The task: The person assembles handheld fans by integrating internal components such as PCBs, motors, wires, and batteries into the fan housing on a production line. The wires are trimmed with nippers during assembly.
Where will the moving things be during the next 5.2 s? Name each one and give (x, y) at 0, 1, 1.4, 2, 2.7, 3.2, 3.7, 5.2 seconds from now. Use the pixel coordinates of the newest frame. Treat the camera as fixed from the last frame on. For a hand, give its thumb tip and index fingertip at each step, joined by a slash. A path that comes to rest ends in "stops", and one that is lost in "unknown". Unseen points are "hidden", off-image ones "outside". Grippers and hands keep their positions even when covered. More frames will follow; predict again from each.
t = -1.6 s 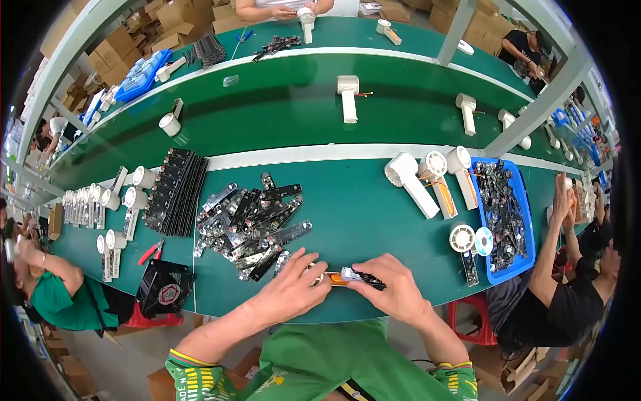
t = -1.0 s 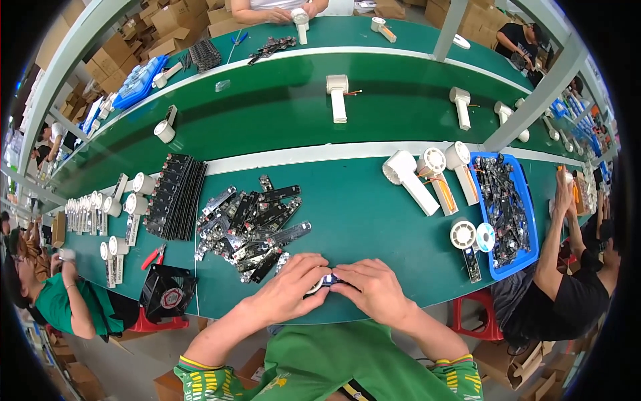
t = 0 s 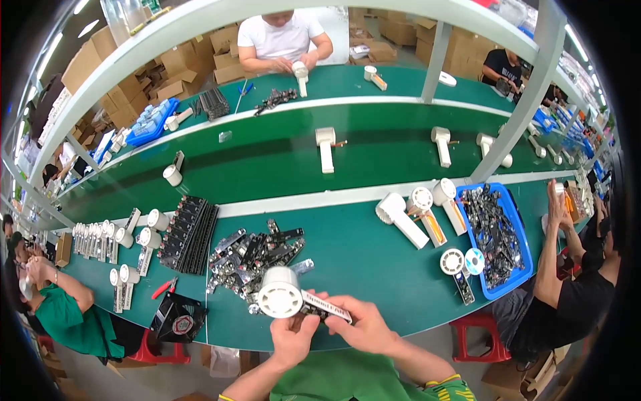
white handheld fan housing: (295, 299) (120, 302) (136, 305) (130, 292) stops
white handheld fan housing: (400, 218) (400, 218) (400, 218) (396, 214) (353, 269) (325, 304) (333, 304) (328, 300)
narrow black circuit board: (322, 311) (124, 321) hidden hidden hidden hidden hidden hidden
narrow black circuit board: (298, 269) (298, 269) (298, 269) (298, 269) (295, 271) (309, 270) (357, 280) (362, 309)
left hand: (314, 315)/(309, 291) (132, 313)/(122, 307) (136, 316)/(128, 308) (130, 299)/(118, 289) (293, 280)/(295, 264) (295, 278)/(298, 257) (317, 305)/(324, 296) (341, 311)/(342, 305)
right hand: (323, 323)/(320, 304) (337, 297)/(333, 287) (325, 303)/(325, 293) (390, 242)/(399, 226) (364, 287)/(365, 268) (340, 318)/(335, 299) (358, 289)/(358, 273) (353, 311)/(354, 297)

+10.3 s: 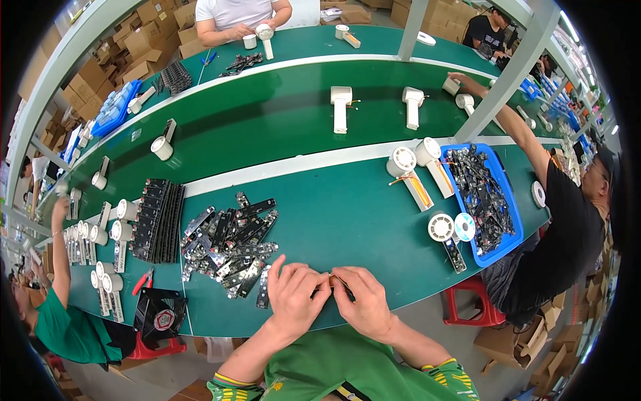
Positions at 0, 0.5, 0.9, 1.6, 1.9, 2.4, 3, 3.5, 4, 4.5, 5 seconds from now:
narrow black circuit board: (345, 288) (342, 287) (343, 287) (344, 286) (345, 285) (344, 285) (342, 297) (347, 278) (354, 277) stops
right hand: (337, 281)/(337, 271) (336, 280)/(337, 270) (335, 281)/(335, 271) (334, 279)/(335, 269) (336, 277)/(339, 270) (335, 280)/(335, 272) (329, 301)/(328, 287) (339, 282)/(340, 272) (345, 285)/(349, 269) (353, 283)/(352, 269) (352, 282)/(352, 269)

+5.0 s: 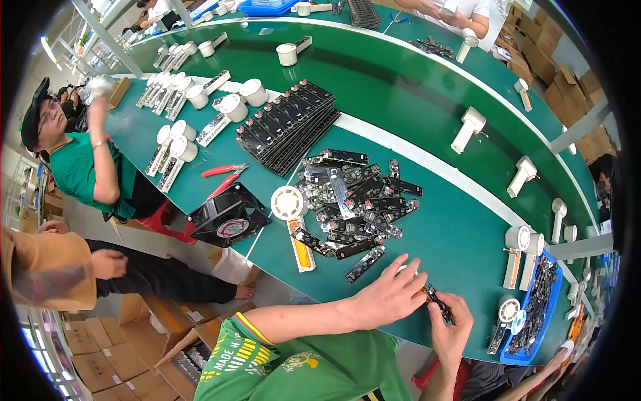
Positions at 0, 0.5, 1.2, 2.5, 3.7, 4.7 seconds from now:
white handheld fan housing: (414, 281) (405, 289) (405, 290) (410, 290) (270, 238) (189, 172)
narrow black circuit board: (439, 304) (417, 296) (412, 294) (417, 299) (304, 274) (183, 196)
left hand: (409, 298)/(414, 290) (404, 299)/(417, 276) (401, 299)/(418, 279) (410, 301)/(424, 286) (284, 274)/(279, 245) (174, 186)/(170, 178)
right hand: (430, 307)/(438, 296) (420, 305)/(429, 291) (419, 306)/(424, 292) (420, 306)/(428, 293) (372, 316)/(380, 290) (311, 243)/(312, 226)

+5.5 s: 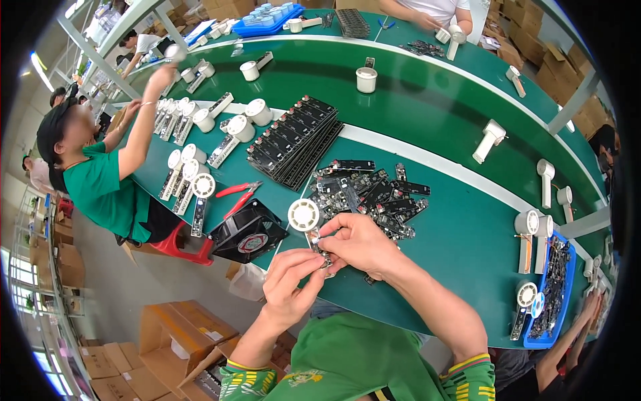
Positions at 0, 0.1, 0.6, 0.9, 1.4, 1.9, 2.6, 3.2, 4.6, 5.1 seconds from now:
white handheld fan housing: (309, 229) (308, 229) (309, 230) (314, 237) (408, 292) (414, 292) (416, 293) (415, 294) (418, 295) (412, 291)
narrow black circuit board: (324, 255) (321, 253) (291, 248) (327, 258) (433, 319) (440, 312) (444, 300) (441, 274) (441, 291) (432, 304)
left hand: (320, 268)/(320, 260) (317, 266)/(315, 258) (296, 254)/(289, 241) (326, 271)/(321, 267) (430, 324)/(433, 322) (436, 321)/(446, 315) (441, 304)/(449, 299) (441, 270)/(446, 262) (436, 296)/(448, 290) (423, 315)/(434, 309)
right hand: (318, 243)/(319, 237) (317, 239)/(317, 238) (313, 271)/(332, 252) (337, 271)/(350, 264) (432, 314)/(436, 291) (431, 316)/(439, 294) (427, 313)/(444, 294) stops

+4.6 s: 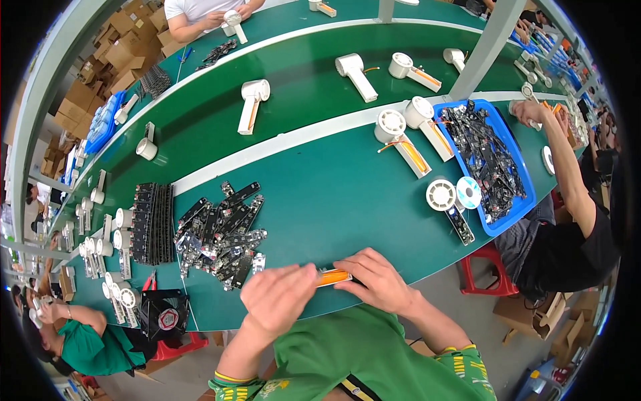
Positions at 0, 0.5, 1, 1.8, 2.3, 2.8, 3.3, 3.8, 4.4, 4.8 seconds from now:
narrow black circuit board: (306, 273) (328, 279) (336, 275) (339, 266) (328, 272) (328, 272) (328, 272) (338, 275) (332, 285) (332, 297)
red-handled nippers: (150, 282) (150, 282) (150, 282) (150, 282) (150, 284) (132, 319) (350, 308) (383, 280) (380, 275) (377, 277)
left hand: (314, 276)/(312, 268) (326, 294)/(332, 284) (334, 295)/(342, 280) (133, 304)/(130, 297) (144, 292)/(146, 283) (118, 323)/(108, 320) (323, 325)/(324, 313) (335, 286)/(339, 263) (332, 294)/(332, 273) (333, 301)/(332, 296)
right hand: (339, 287)/(338, 264) (345, 284)/(340, 260) (347, 284)/(343, 259) (349, 278)/(344, 246) (360, 280)/(363, 249) (357, 314)/(356, 280) (340, 325)/(320, 297) (374, 286)/(361, 286) (360, 290)/(356, 279) (358, 296)/(352, 286)

